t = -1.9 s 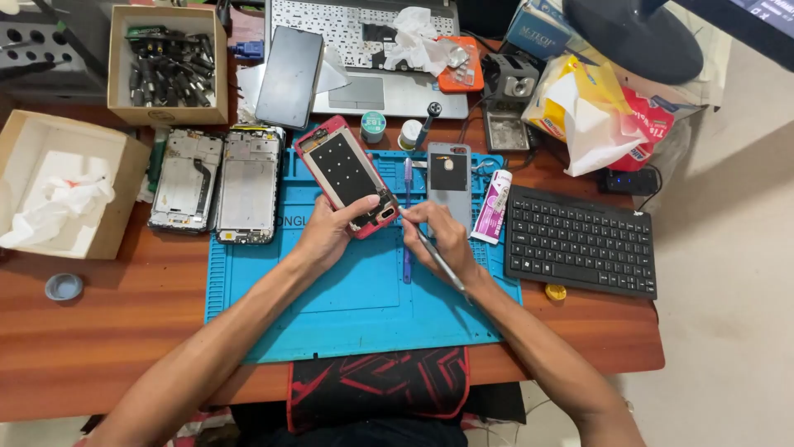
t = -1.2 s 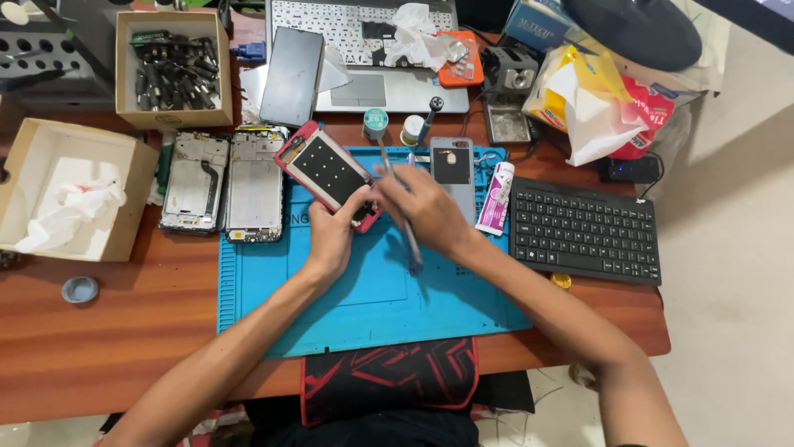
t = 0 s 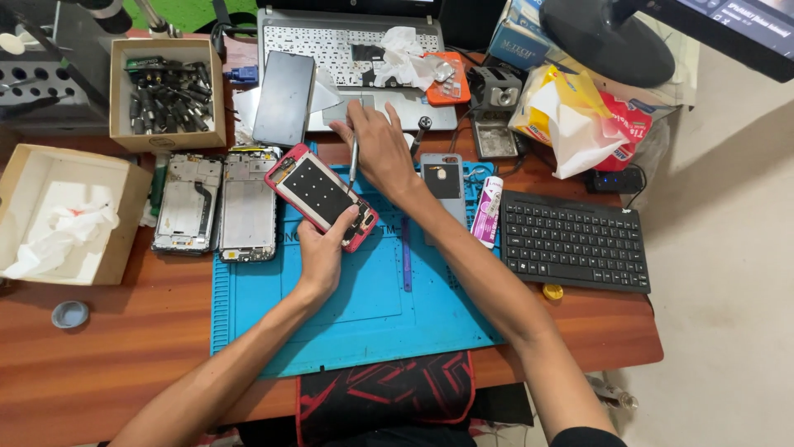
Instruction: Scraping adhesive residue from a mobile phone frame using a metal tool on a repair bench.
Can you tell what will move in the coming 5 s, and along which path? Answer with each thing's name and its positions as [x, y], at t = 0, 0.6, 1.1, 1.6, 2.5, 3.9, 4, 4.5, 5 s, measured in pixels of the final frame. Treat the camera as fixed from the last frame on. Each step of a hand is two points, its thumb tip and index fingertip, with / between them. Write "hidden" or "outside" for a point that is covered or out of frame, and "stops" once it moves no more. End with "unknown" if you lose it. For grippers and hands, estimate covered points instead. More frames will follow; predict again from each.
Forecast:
pink phone frame: [321, 196] [331, 194] [337, 193] [331, 191] [337, 198] [352, 204] stops
silver metal scraping tool: [355, 154] [405, 207] [441, 245] [428, 266] [439, 259] [439, 237] [436, 240] [429, 268] [427, 273]
left hand: [360, 208]/[350, 200] [368, 212]/[359, 199] [371, 207]/[363, 187] [365, 204]/[357, 185] [369, 211]/[360, 200] [389, 250]/[365, 187] [387, 245]/[364, 183] stops
right hand: [330, 123]/[350, 128] [371, 180]/[368, 175] [410, 220]/[412, 213] [399, 244]/[404, 243] [408, 227]/[416, 229] [408, 218]/[407, 212] [408, 224]/[410, 215] [405, 251]/[410, 250] [404, 252]/[408, 255]

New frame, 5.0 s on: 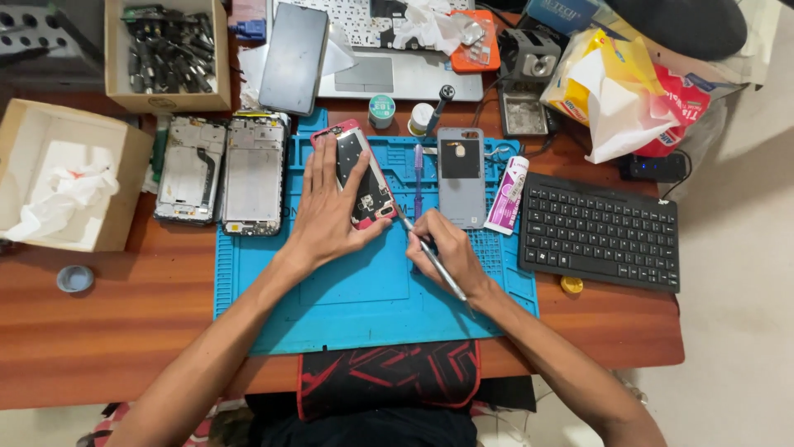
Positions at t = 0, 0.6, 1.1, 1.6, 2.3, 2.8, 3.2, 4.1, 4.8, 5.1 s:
silver metal scraping tool: [434, 258] [435, 257] [433, 253] [441, 253] [436, 256] [436, 254] [435, 251] [436, 242] [439, 250] [439, 250]
right hand: [411, 235]/[415, 238] [411, 229]/[416, 232] [409, 227]/[415, 230] [412, 226]/[420, 228] [411, 229]/[416, 231] [409, 225]/[416, 227] [405, 223]/[413, 226] [412, 216]/[414, 207] [408, 222]/[413, 222] [408, 221]/[413, 221]

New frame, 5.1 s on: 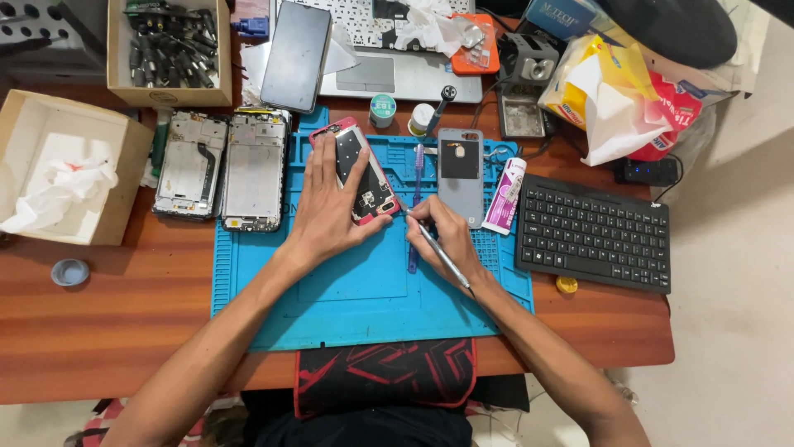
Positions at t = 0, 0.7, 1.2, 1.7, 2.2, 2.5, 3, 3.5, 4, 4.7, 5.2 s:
right hand: [408, 219]/[413, 219] [408, 216]/[412, 215] [406, 221]/[410, 218] [406, 219]/[409, 219] [404, 216]/[407, 217] [404, 217]/[407, 219] [404, 213]/[407, 215] [403, 214]/[408, 215] [402, 213]/[407, 214] [400, 211]/[404, 212] [399, 207]/[401, 208]

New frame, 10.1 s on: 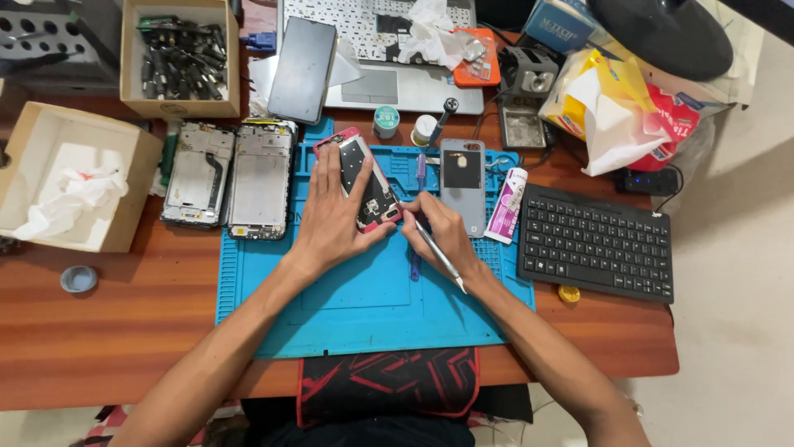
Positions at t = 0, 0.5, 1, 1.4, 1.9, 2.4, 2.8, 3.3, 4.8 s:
silver metal scraping tool: [434, 248] [430, 247] [430, 244] [456, 250] [449, 254] [447, 256] [441, 261] [440, 260] [449, 261]
right hand: [403, 211]/[404, 211] [399, 209]/[400, 210] [397, 210]/[401, 210] [421, 223]/[422, 220] [414, 226]/[416, 225] [412, 227]/[416, 227] [409, 236]/[415, 234] [411, 232]/[413, 231] [413, 226]/[417, 227]

